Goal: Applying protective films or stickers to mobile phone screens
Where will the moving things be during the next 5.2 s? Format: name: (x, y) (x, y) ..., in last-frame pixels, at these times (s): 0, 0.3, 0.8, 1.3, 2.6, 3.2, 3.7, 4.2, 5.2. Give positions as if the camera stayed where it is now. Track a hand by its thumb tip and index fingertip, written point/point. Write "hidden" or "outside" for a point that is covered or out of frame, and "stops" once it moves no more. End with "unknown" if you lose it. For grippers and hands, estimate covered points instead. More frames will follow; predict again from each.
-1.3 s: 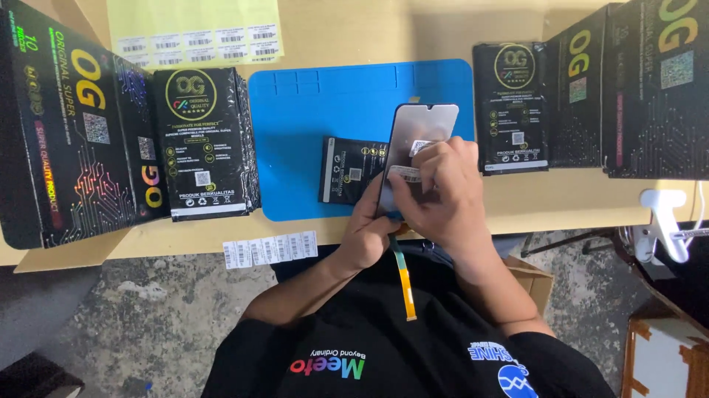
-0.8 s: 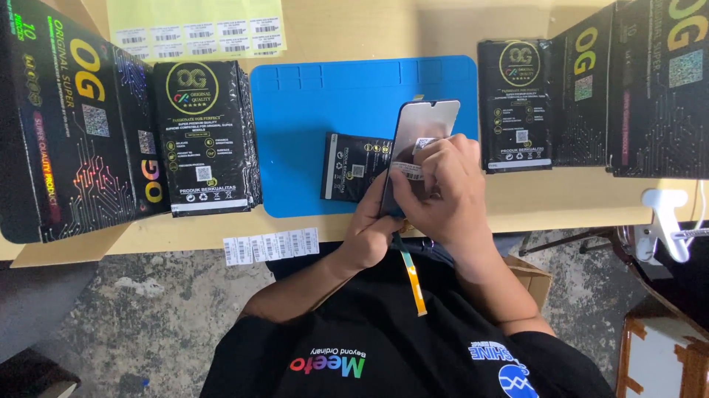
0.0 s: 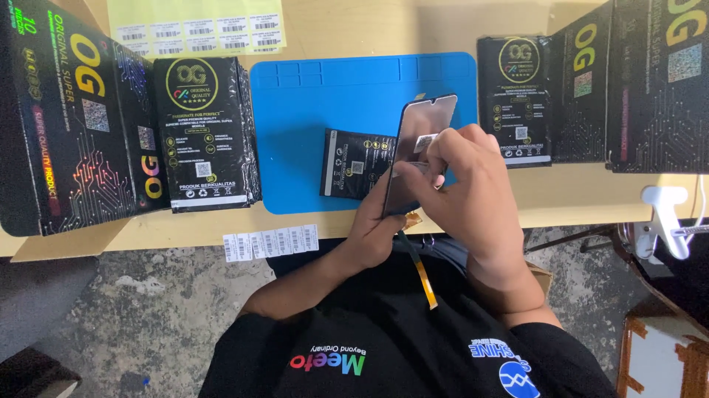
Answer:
phone screen with orange flex cable: (419, 155) (422, 158) (422, 161) (421, 159) (434, 155) (524, 148) (545, 152) (553, 134) hidden
black OG packaging pouch: (369, 166) (369, 166) (369, 166) (369, 166) (369, 166) (383, 168) (381, 182) (407, 182) (444, 139)
left hand: (405, 213)/(411, 163) (402, 215)/(407, 162) (396, 219)/(402, 166) (399, 219)/(397, 163) (417, 212)/(424, 159) (427, 214)/(430, 145) (424, 215)/(420, 139) (428, 215)/(439, 138) (469, 227)/(377, 116)
right hand: (404, 167)/(435, 179) (411, 164)/(449, 166) (390, 174)/(504, 69) (418, 156)/(541, 62) (447, 230)/(454, 182) (500, 187)/(514, 152) (526, 193)/(544, 160) (502, 181)/(536, 132) (458, 184)/(460, 179)

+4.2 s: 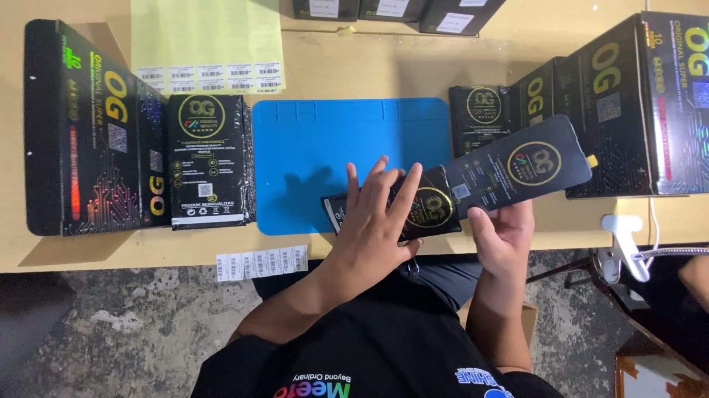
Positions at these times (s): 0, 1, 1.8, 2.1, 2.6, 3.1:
black OG packaging pouch: (393, 208) (425, 170) (488, 144) stops
left hand: (414, 239)/(420, 168) (448, 244)/(367, 148) (463, 254)/(474, 211) (469, 254)/(483, 217) (466, 257)/(486, 219) (426, 298)/(448, 265)
right hand: (476, 207)/(502, 166) (439, 211)/(441, 206) (487, 199)/(511, 175) (481, 207)/(504, 174) (484, 200)/(511, 173) (470, 213)/(484, 181)

